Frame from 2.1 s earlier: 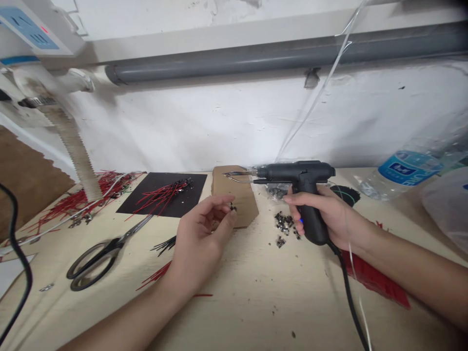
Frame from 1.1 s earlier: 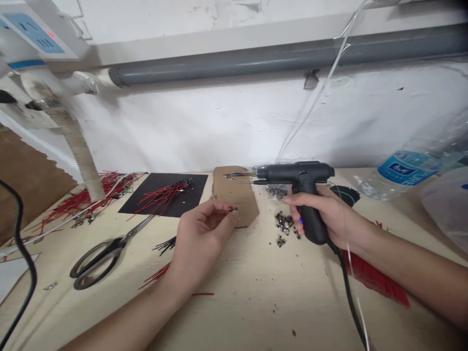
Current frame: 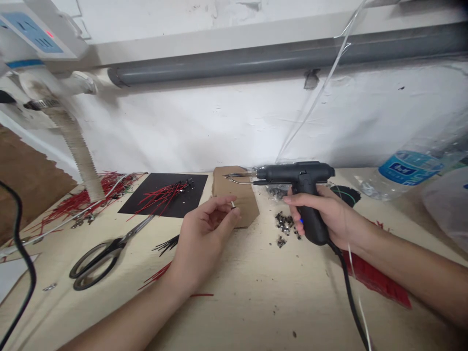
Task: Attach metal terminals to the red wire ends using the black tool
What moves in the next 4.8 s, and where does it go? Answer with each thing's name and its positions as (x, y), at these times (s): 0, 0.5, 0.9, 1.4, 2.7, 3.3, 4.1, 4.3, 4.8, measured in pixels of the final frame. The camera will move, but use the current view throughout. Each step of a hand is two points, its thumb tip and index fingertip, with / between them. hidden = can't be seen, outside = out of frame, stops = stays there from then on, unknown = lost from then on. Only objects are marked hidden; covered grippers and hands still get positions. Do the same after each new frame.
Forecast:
small metal terminal: (233, 205) (235, 206) (236, 205) (237, 208) (233, 228) stops
left hand: (240, 210)/(237, 200) (241, 212)/(238, 199) (241, 210)/(237, 202) (244, 213)/(239, 206) (229, 229)/(237, 222) stops

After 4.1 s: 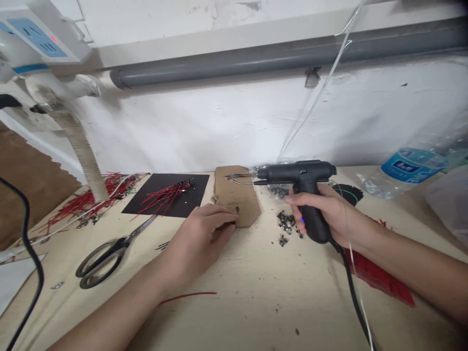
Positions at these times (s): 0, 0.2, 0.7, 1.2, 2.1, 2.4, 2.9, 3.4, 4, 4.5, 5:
short red wire: (189, 294) (189, 294) (189, 294) (189, 294) (189, 294) (189, 294) (189, 294) (201, 300) (225, 271) (240, 261) (241, 266)
left hand: (232, 226)/(241, 219) (231, 226)/(241, 221) (231, 226)/(242, 221) (233, 227)/(243, 221) (233, 230)/(244, 226) (232, 229)/(242, 224) (192, 301)/(193, 291) (182, 306)/(186, 311) (206, 277)/(215, 285) (230, 274)/(240, 277) (225, 281)/(241, 282)
right hand: (282, 196)/(293, 202) (283, 196)/(292, 201) (283, 196)/(293, 202) (283, 197)/(292, 201) (282, 197)/(293, 202) (283, 197)/(291, 201) (283, 197)/(298, 206) (283, 197)/(297, 205) (282, 195)/(287, 197) (286, 185)/(294, 204) (284, 185)/(296, 207)

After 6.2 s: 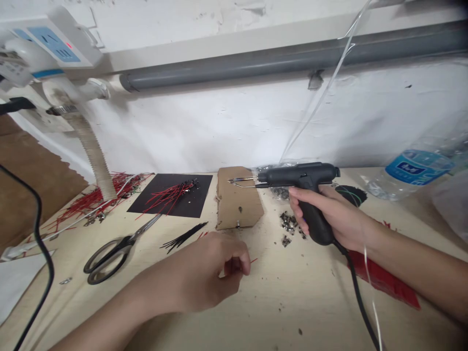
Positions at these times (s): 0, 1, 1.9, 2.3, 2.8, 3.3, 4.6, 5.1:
black soldering gun: (311, 186) (310, 187) (314, 186) (324, 193) (330, 201) (326, 204) stops
short red wire: (246, 263) (247, 265) (220, 242) (188, 196) (205, 209) (208, 213) (205, 213) (204, 212)
left hand: (228, 279)/(245, 281) (228, 280)/(245, 283) (220, 228)/(229, 232) (194, 196)/(188, 196) (206, 210)/(204, 212) (214, 215)/(210, 217) (210, 213)/(205, 213) (207, 208)/(204, 210)
right hand: (286, 187)/(297, 205) (285, 188)/(298, 208) (295, 190)/(299, 200) (305, 196)/(309, 208) (310, 207)/(315, 217) (307, 212)/(309, 220) (307, 218)/(310, 224) (308, 218)/(310, 225)

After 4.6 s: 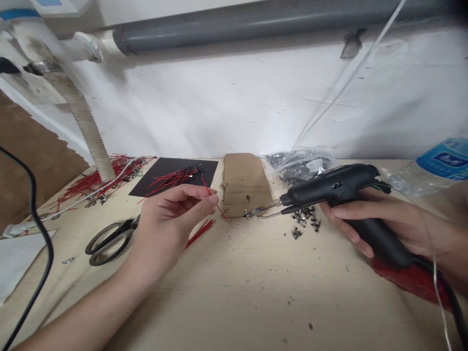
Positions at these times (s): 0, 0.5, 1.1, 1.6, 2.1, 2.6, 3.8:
short red wire: (214, 199) (212, 197) (212, 198) (213, 199) (220, 206) (231, 213) (229, 213)
left hand: (217, 199)/(212, 199) (214, 194)/(211, 195) (213, 196)/(210, 196) (215, 195)/(210, 196) (224, 207)/(221, 207) (231, 220)/(236, 217) (228, 219)/(233, 216)

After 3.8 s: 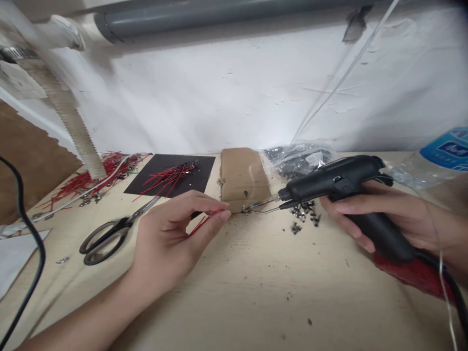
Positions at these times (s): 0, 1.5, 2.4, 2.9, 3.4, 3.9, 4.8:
black soldering gun: (350, 188) (352, 184) (351, 185) (354, 183) (355, 183) stops
small metal terminal: (244, 209) (244, 209) (244, 209) (244, 209) (244, 209) (242, 204) (240, 198)
right hand: (330, 205)/(331, 212) (331, 198)/(328, 199) (328, 200)/(331, 205) (332, 197)/(330, 201) (333, 198)/(332, 199) (332, 194)/(331, 196) (330, 192)/(333, 196)

